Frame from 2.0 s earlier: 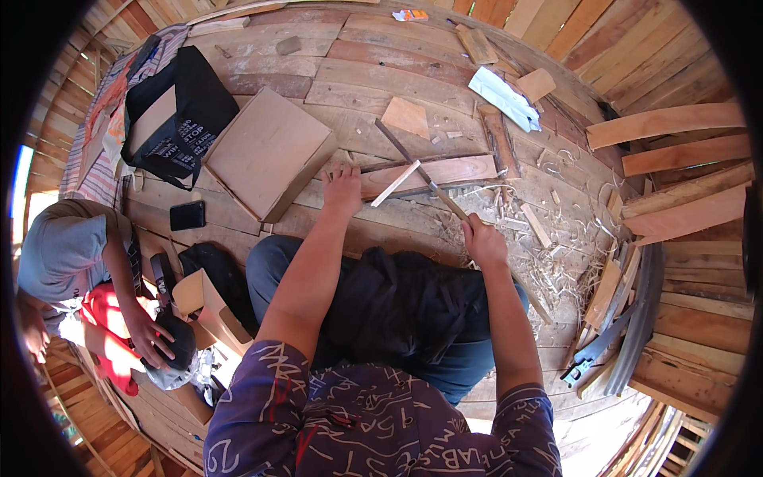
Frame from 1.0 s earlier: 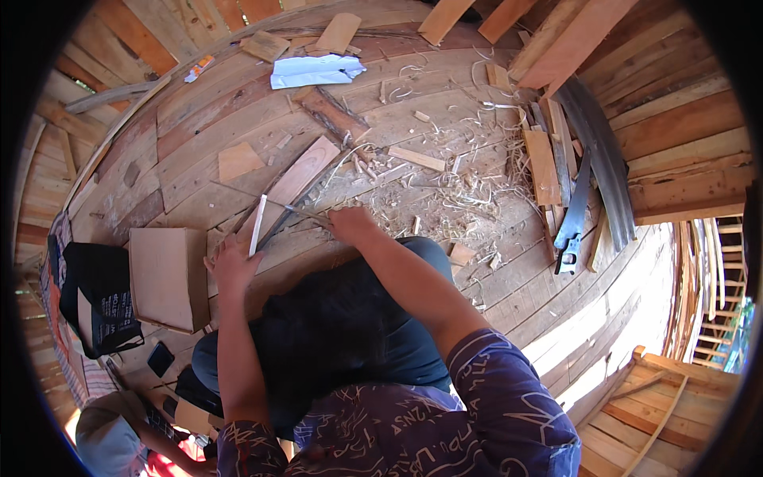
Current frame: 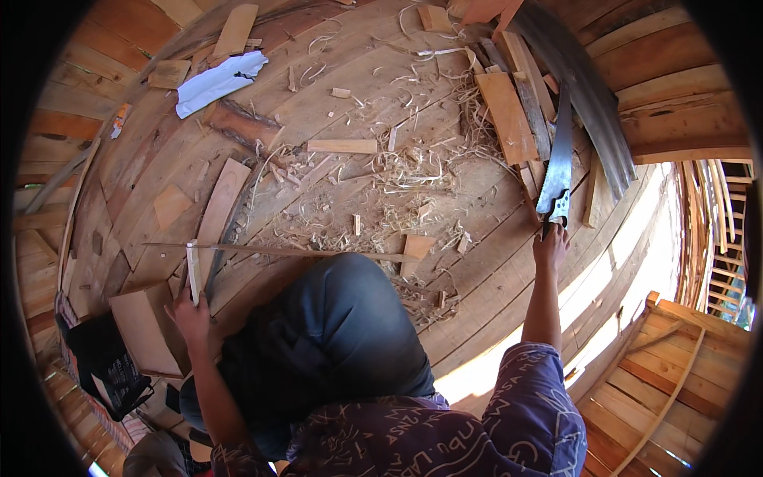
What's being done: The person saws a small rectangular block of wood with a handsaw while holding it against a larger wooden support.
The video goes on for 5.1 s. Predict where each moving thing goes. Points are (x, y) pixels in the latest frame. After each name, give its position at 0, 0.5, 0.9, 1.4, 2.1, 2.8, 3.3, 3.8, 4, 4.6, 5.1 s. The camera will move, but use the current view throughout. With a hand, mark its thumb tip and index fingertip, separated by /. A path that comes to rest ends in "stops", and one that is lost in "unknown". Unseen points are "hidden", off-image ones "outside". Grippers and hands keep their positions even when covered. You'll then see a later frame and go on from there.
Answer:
long-handled pull saw: (265, 250) (265, 250) (265, 250) (265, 250) (265, 250) (234, 235) (243, 198) (240, 188) (232, 183) (236, 191) (234, 179)
small rectangular wood block: (193, 271) (193, 271) (193, 271) (193, 271) (193, 271) (193, 271) (207, 240) (196, 224) (186, 222) (190, 228) (180, 208)
large handsaw with dark pistol grip: (558, 167) (559, 166) (252, 204) (124, 360) (132, 320) (134, 328) stops
left hand: (200, 295)/(190, 285) (209, 288)/(198, 282) (218, 281)/(205, 274) (226, 275)/(211, 263) (229, 282)/(211, 274) (214, 280)/(202, 271) (237, 290)/(197, 258) (225, 290)/(190, 268) stops
right hand: (539, 234)/(553, 224) (553, 209)/(549, 218) (316, 322)/(321, 317) (158, 401)/(160, 389) (184, 389)/(178, 383) (290, 251)/(293, 234) (317, 203)/(319, 191) (306, 196)/(313, 186) (300, 196)/(307, 186) (302, 199)/(309, 190) (300, 202)/(308, 192)

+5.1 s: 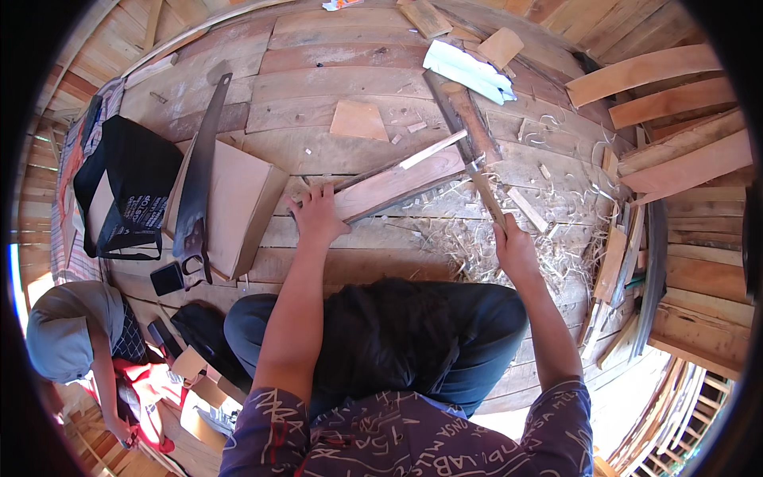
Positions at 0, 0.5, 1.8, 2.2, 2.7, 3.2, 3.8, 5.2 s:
long-handled pull saw: (472, 169) (463, 176) (449, 191) (447, 196) (450, 191) (436, 196) (453, 186) (466, 236)
small rectangular wood block: (433, 149) (422, 163) (380, 184) (379, 193) (381, 185) (373, 192) (397, 177) (375, 275)
left hand: (345, 231)/(327, 186) (346, 230)/(327, 184) (359, 228)/(340, 181) (358, 223)/(342, 182) (358, 224)/(341, 182) (356, 224)/(339, 179) (352, 228)/(334, 185) (362, 310)/(389, 292)
right hand: (495, 227)/(502, 225) (490, 231)/(498, 228) (479, 249)/(488, 248) (478, 255)/(487, 254) (477, 250)/(487, 251) (467, 256)/(476, 251) (476, 253)/(484, 252) (495, 300)/(510, 293)

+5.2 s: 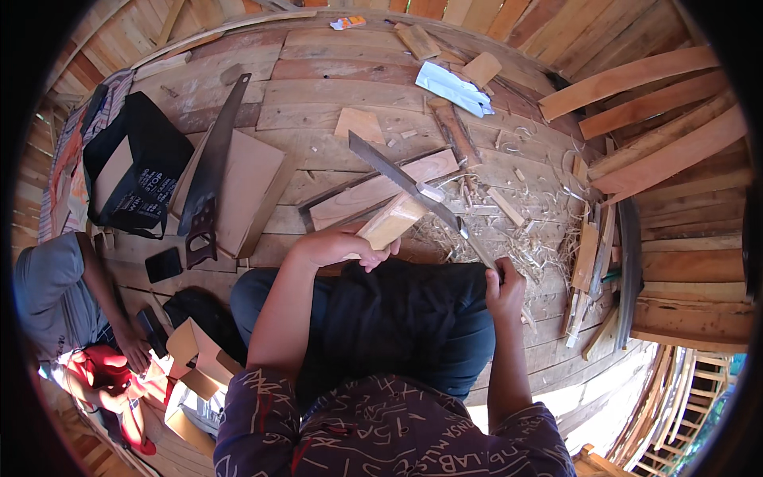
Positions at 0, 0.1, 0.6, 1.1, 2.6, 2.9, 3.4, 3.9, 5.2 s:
long-handled pull saw: (453, 222) (463, 236) (475, 211) (525, 198) (446, 189) (452, 195) stops
small rectangular wood block: (391, 222) (386, 241) (399, 201) (400, 187) (392, 159) stops
left hand: (373, 265)/(394, 254) (369, 273)/(398, 270) (392, 238)/(390, 238) (394, 208)/(381, 197) (403, 168)/(377, 158) stops
right hand: (483, 268)/(495, 268) (490, 272)/(502, 269) (505, 261)/(517, 270) (515, 253)/(524, 260) (473, 232)/(476, 224) (476, 236)/(478, 228) (479, 237)/(480, 229) stops

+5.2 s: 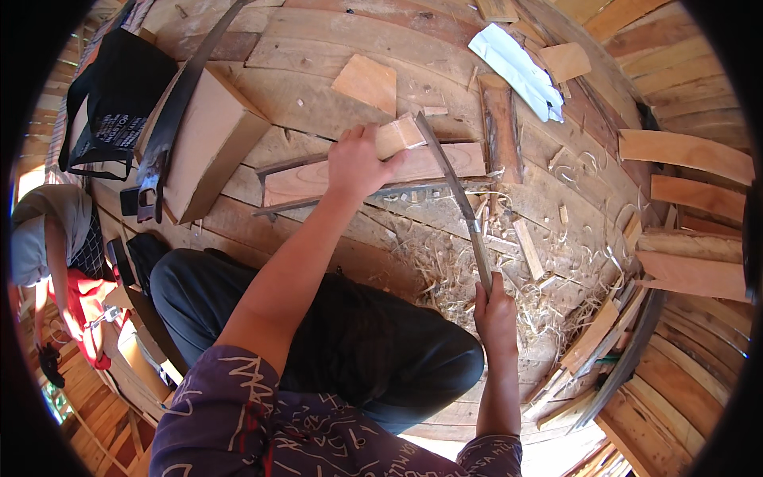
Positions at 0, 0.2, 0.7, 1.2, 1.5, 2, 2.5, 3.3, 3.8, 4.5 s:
long-handled pull saw: (470, 219) (466, 212) (448, 174) (470, 210) (451, 169) (461, 219) (453, 195) (461, 199) (465, 205) (449, 174)
right hand: (480, 285)/(487, 278) (482, 276)/(490, 268) (466, 236)/(476, 227) (490, 275)/(499, 269) (472, 228)/(482, 222) (478, 281)/(488, 280) (466, 253)/(476, 252) (476, 260)/(486, 257) (481, 270)/(491, 268) (466, 235)/(476, 232)

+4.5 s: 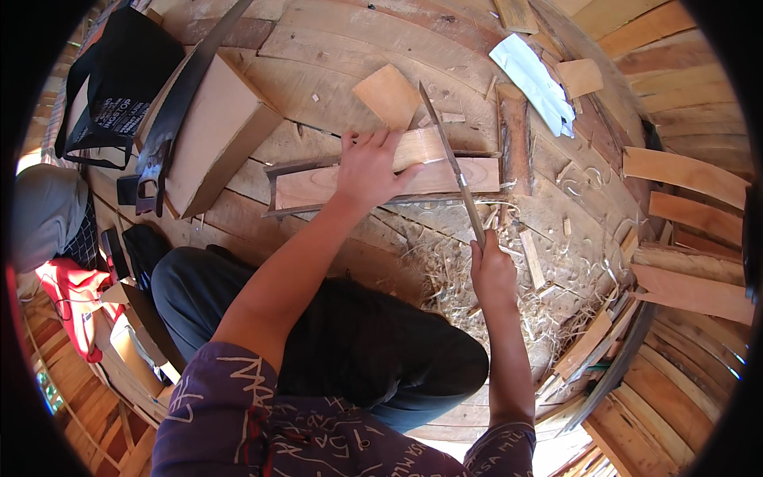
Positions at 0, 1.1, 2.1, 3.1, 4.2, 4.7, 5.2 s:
long-handled pull saw: (461, 181) (482, 241) (470, 202) (475, 213) (492, 244) (468, 180) (471, 203)
right hand: (475, 243)/(485, 241) (495, 301)/(502, 304) (483, 271)/(490, 267) (485, 281)/(491, 278) (498, 310)/(504, 305) (485, 251)/(493, 244) (486, 278)/(493, 272)

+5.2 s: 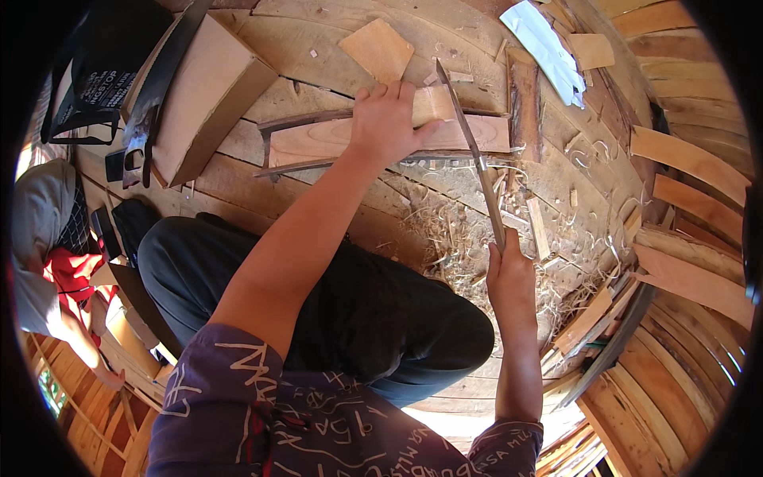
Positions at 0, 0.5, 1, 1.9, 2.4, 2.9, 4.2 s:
long-handled pull saw: (480, 166) (478, 159) (482, 164) (573, 275) (542, 252) (487, 246) (499, 254)
small rectangular wood block: (428, 105) (428, 100) (424, 96) (430, 85) (387, 95) (377, 143) (400, 147)
flat four-sided wood offcut: (377, 50) (377, 50) (377, 50) (389, 32) (380, 24) stops
left hand: (437, 121)/(406, 94) (437, 117)/(404, 93) (433, 109)/(398, 88) (433, 107)/(402, 64) (388, 128)/(366, 69) (388, 195)/(348, 99) (364, 174)/(358, 137)
right hand: (494, 245)/(501, 239) (488, 237)/(496, 234) (487, 236)/(494, 231) (517, 318)/(517, 320) (494, 326)/(498, 329) (475, 318)/(488, 321) (481, 317)/(494, 321)

